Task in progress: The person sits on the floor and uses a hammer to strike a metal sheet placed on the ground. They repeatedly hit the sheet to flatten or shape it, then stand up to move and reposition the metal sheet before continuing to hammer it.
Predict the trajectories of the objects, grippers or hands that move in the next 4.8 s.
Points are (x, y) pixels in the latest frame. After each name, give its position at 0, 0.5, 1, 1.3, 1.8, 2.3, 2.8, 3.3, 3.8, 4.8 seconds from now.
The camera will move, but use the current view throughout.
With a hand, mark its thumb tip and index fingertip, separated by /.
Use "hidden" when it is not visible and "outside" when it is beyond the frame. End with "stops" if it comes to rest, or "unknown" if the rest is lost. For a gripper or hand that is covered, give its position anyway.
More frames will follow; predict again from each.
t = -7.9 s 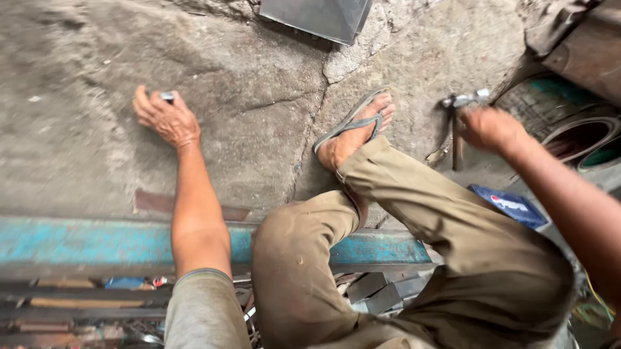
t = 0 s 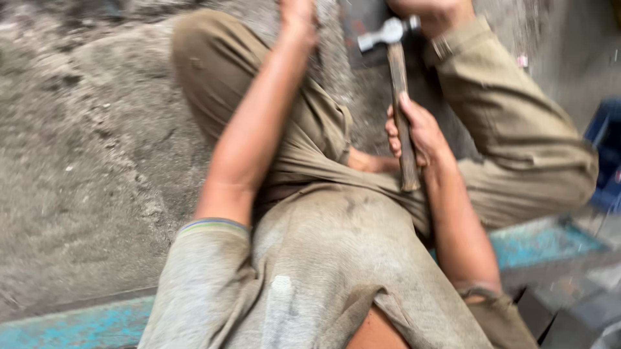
ball-peen hammer with wooden handle: (401, 102) (391, 105) (394, 105) (391, 105) (390, 108) (389, 108) (389, 107) (387, 106) (389, 104) (400, 153)
right hand: (405, 93)/(390, 112) (399, 91)/(382, 109) (399, 89)/(383, 108) (398, 91)/(382, 110) (395, 92)/(380, 110) (393, 91)/(379, 110) (394, 89)/(378, 107) (392, 92)/(378, 109) (383, 91)/(376, 94) (378, 125)/(384, 126)

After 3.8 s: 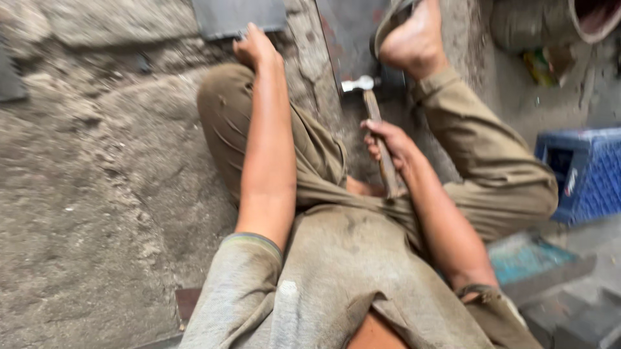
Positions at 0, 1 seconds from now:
ball-peen hammer with wooden handle: (377, 134) (392, 175)
left hand: (249, 24)/(240, 34) (250, 11)/(249, 22)
right hand: (372, 123)/(366, 126) (370, 153)/(374, 153)

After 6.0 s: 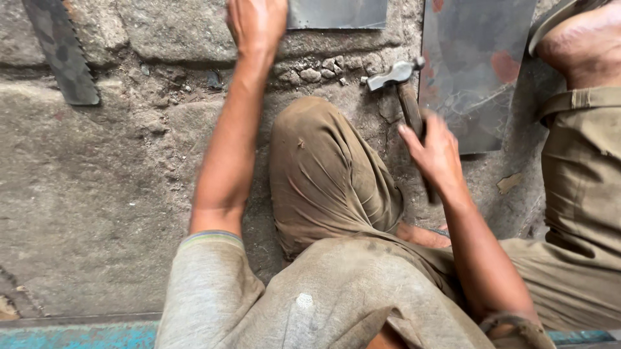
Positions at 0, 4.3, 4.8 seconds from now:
ball-peen hammer with wooden handle: (413, 124) (387, 80) (492, 67)
right hand: (403, 121)/(419, 112) (376, 116)/(388, 110) (396, 85)/(394, 81)

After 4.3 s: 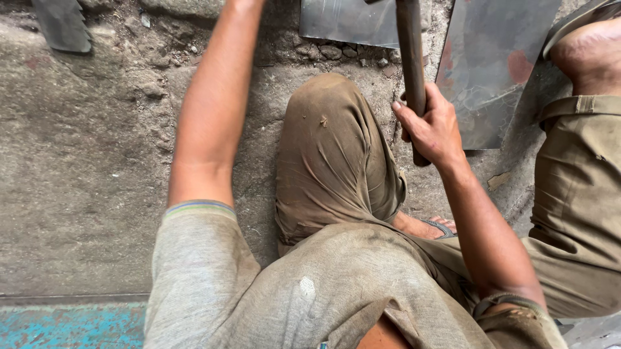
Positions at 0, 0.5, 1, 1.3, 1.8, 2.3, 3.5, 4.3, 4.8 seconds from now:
ball-peen hammer with wooden handle: (411, 68) (557, 61) (471, 44) (451, 63) (479, 27) (419, 13) (463, 228) outside (586, 222)
right hand: (396, 104)/(407, 99) (451, 70)/(440, 66) (465, 64)/(451, 81) (451, 85)/(434, 101) (479, 58)/(447, 58) (418, 46)/(417, 53) (451, 239)/(452, 237) (391, 223)/(419, 188) (532, 195)/(539, 194)

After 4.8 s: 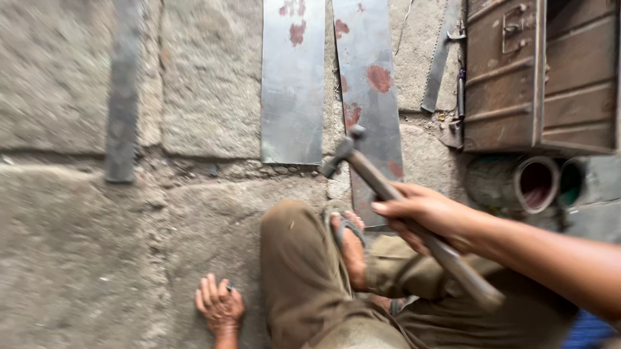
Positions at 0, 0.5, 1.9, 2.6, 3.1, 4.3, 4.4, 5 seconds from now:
ball-peen hammer with wooden handle: (408, 215) (401, 205) outside outside outside hidden hidden outside
small steel chisel: (229, 289) hidden hidden hidden hidden outside outside outside
long dark metal sheet with red rust patches: (369, 97) (369, 97) (369, 97) (369, 97) (369, 97) outside outside outside
left hand: (233, 287)/(225, 280) (289, 281)/(270, 278) unknown
right hand: (379, 206)/(389, 210) (384, 215)/(383, 207) outside outside outside outside outside outside

